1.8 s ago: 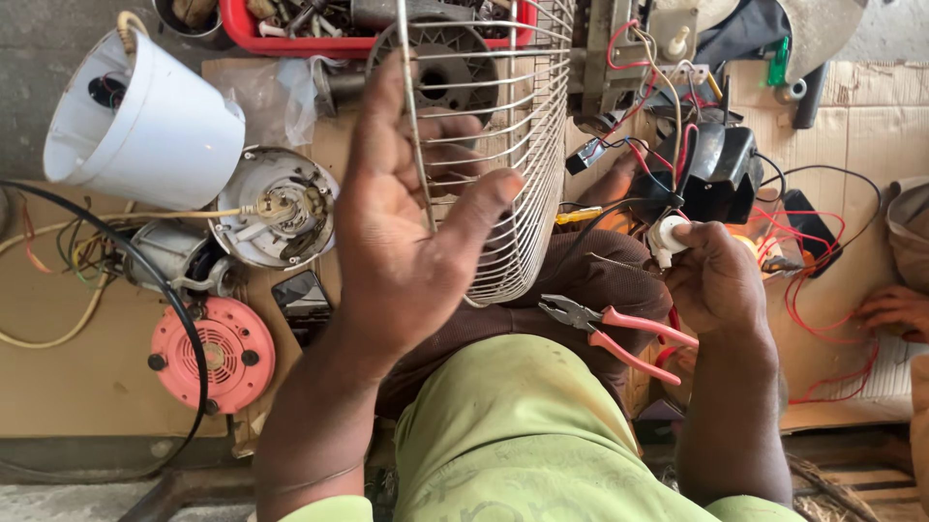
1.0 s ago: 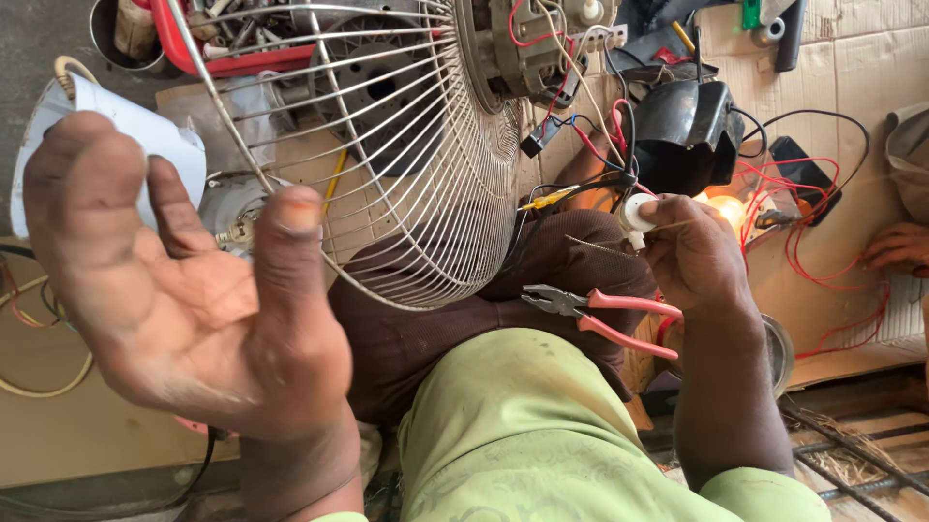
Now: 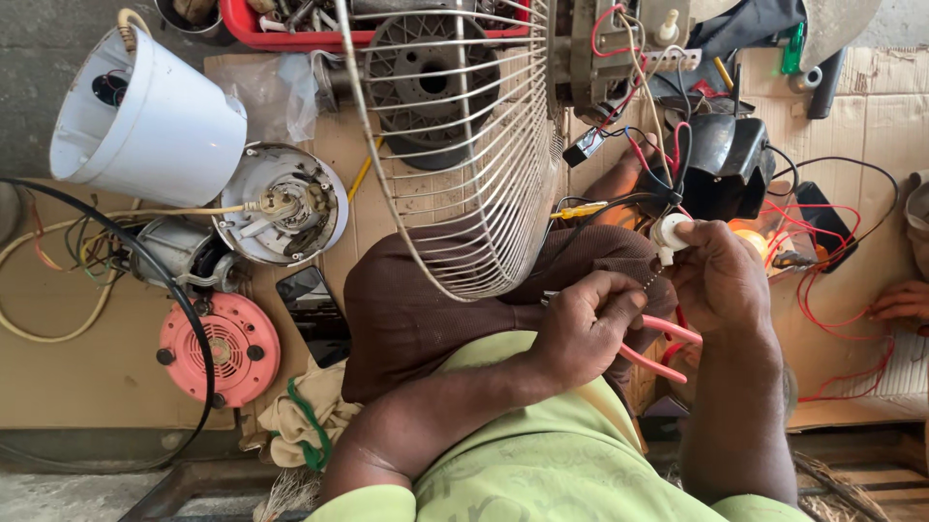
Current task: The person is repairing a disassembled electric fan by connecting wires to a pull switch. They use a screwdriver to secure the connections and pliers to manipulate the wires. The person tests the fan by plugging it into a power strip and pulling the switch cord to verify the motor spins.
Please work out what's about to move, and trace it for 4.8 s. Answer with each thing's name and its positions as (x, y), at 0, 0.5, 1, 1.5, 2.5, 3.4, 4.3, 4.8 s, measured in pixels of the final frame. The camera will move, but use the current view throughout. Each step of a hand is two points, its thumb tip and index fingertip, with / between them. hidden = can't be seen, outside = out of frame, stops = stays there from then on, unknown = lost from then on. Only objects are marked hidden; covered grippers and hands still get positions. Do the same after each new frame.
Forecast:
round white pull switch: (672, 232) (660, 238) (654, 238) (662, 235) (651, 241) (654, 240) (633, 229) (642, 229)
left hand: (640, 299)/(642, 300) (632, 321)/(631, 325) (624, 298)/(628, 296) (625, 316)/(627, 320) (634, 303)/(631, 300) (632, 307)/(630, 306) (620, 299)/(620, 300) (622, 295)/(623, 296)
right hand: (691, 229)/(672, 225) (683, 228)/(673, 229) (675, 230)/(661, 228) (681, 228)/(676, 229) (669, 240)/(656, 239) (670, 239)/(662, 235) (785, 249)/(795, 262) (787, 248)/(794, 258)

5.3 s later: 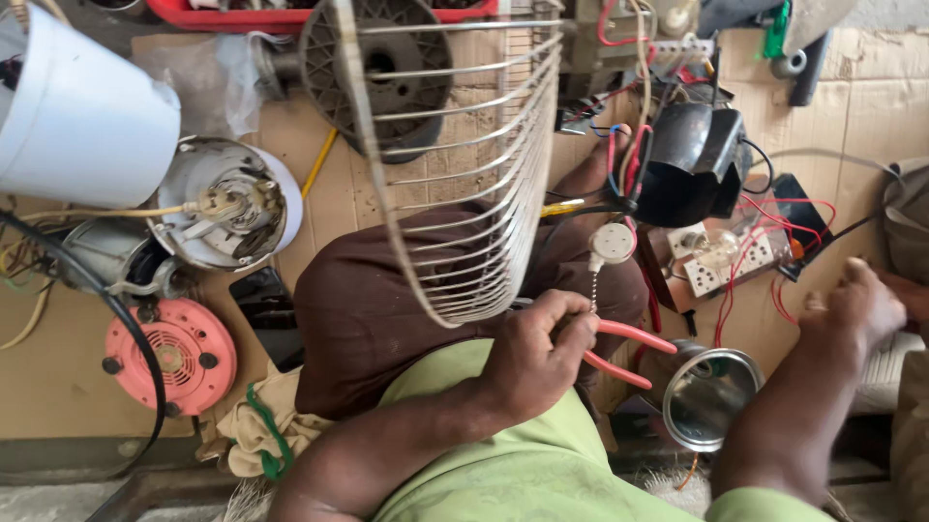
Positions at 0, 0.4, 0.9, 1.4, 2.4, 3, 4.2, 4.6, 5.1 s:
electric fan with wire guard and motor: (530, 80) (530, 80) (618, 35) (625, 34) (614, 32) (616, 34) (625, 42) (614, 27) (589, 31)
left hand: (593, 320)/(591, 311) (607, 417)/(615, 340) (478, 27)/(476, 17) (504, 46)/(500, 13) (502, 36)/(502, 22) (499, 36)/(493, 29) (510, 26)/(513, 30) (505, 18)/(514, 26) (500, 8)/(513, 18)
right hand: (856, 261)/(856, 263) (628, 204)/(629, 164) (604, 204)/(598, 177) (647, 205)/(650, 178) (668, 7)/outside outside (640, 15)/outside (618, 15)/outside (605, 20)/outside

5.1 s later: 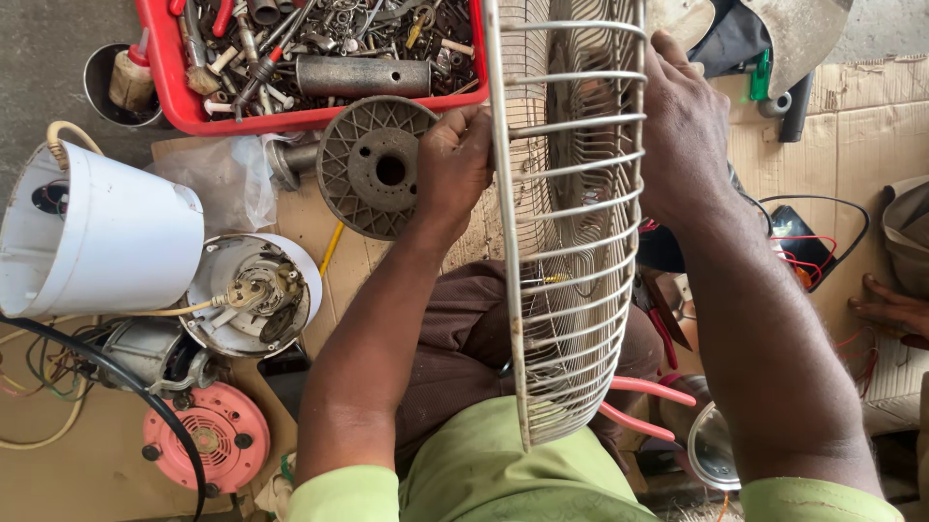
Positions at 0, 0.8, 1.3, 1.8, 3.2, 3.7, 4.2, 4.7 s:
electric fan with wire guard and motor: (581, 160) (573, 162) (570, 153) (544, 158) (523, 185) (481, 180) (445, 181) (416, 182)
round white pull switch: hidden hidden hidden (649, 248) (603, 301) (602, 316) (597, 306) (569, 307)
left hand: (491, 111)/(503, 114) (500, 128)/(486, 100) (388, 127)/(385, 49) (612, 252)/(358, 18) (537, 266)/(377, 135) (387, 267)/(345, 229) (293, 266)/(264, 263) (244, 216)/(232, 192)
right hand: (589, 122)/(613, 48) (587, 98)/(615, 31) (608, 82)/(627, 65) (829, 158)/(820, 163) (611, 304)/(613, 272) (610, 315)/(592, 272) (602, 312)/(581, 275) (578, 304)/(554, 279)

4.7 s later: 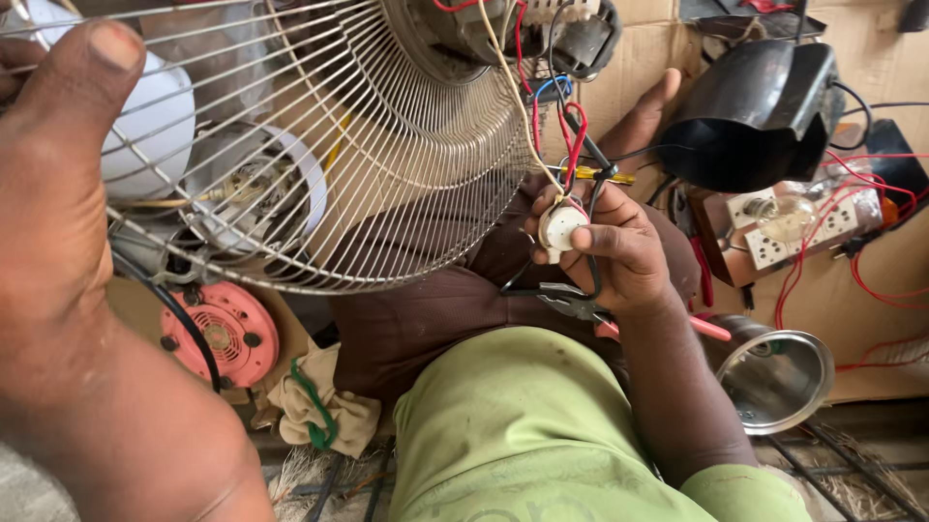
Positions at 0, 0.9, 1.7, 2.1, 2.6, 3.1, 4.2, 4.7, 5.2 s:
electric fan with wire guard and motor: (399, 65) (341, 36) stops
round white pull switch: (562, 228) (523, 223) (538, 186) (532, 178) (545, 165) (545, 144) (551, 160) (558, 147) (590, 183)
left hand: (112, 62)/(100, 29) (506, 222)/(448, 148) (536, 179)/(502, 140) (532, 182)/(503, 144) (541, 170)/(525, 130) (545, 159)/(528, 127) (555, 167)/(530, 131) (552, 132)/(512, 104) (606, 159)/(629, 116)
right hand: (583, 230)/(558, 198) (563, 217)/(537, 194) (579, 176)/(556, 177) (566, 168)/(557, 155) (580, 149)/(565, 146) (549, 193)/(561, 165) (563, 192)/(575, 191) (559, 187)/(572, 192) (634, 189)/(651, 179)

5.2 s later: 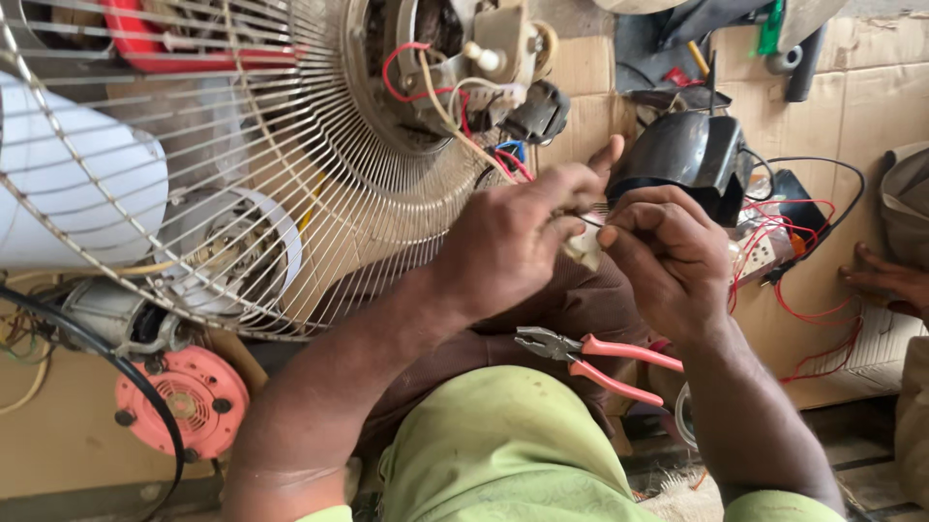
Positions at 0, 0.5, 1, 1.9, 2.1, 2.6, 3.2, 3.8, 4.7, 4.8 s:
round white pull switch: (582, 244) (560, 249) (564, 252) (580, 217) (576, 214) (560, 204) (544, 227) (473, 314) (477, 301) (479, 301)
left hand: (578, 212)/(596, 179) (556, 206)/(549, 186) (564, 220)/(556, 193) (560, 223)/(553, 202) (557, 215)/(542, 194) (549, 212)/(534, 193) (528, 234)/(514, 215) (435, 295)/(428, 263) (447, 265)/(429, 247) (452, 266)/(440, 248)
right hand: (602, 235)/(615, 227) (709, 189)/(695, 181) (591, 219)/(594, 221) (605, 198)/(563, 193) (600, 195)/(560, 193) (585, 185)/(550, 187) (543, 242)/(522, 212) (496, 225)/(481, 239) (489, 263)/(468, 236) (491, 256)/(471, 232)

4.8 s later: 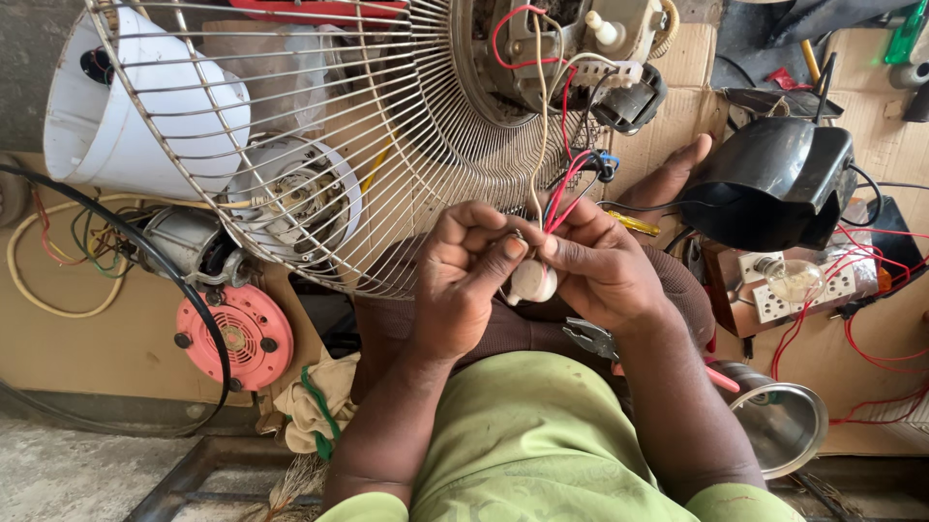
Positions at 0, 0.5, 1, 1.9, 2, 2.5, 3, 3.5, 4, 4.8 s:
round white pull switch: (533, 281) (552, 257) (544, 248) (611, 239) (612, 237) (599, 235) (582, 235) (577, 232) (574, 228) (576, 224)
left hand: (512, 241)/(502, 221) (514, 242)/(503, 222) (514, 235)/(501, 215) (536, 239)/(517, 215) (567, 250)/(556, 217) (582, 246)/(568, 232) (561, 239)/(531, 223) (559, 232)/(532, 223) (563, 226)/(532, 217) (556, 229)/(534, 221)
right hand: (552, 237)/(535, 210) (563, 200)/(552, 191) (543, 262)/(532, 208) (648, 213)/(600, 192) (649, 212)/(601, 197) (628, 209)/(595, 202) (617, 206)/(580, 199) (612, 207)/(579, 196) (613, 210)/(586, 196) (604, 234)/(589, 200)

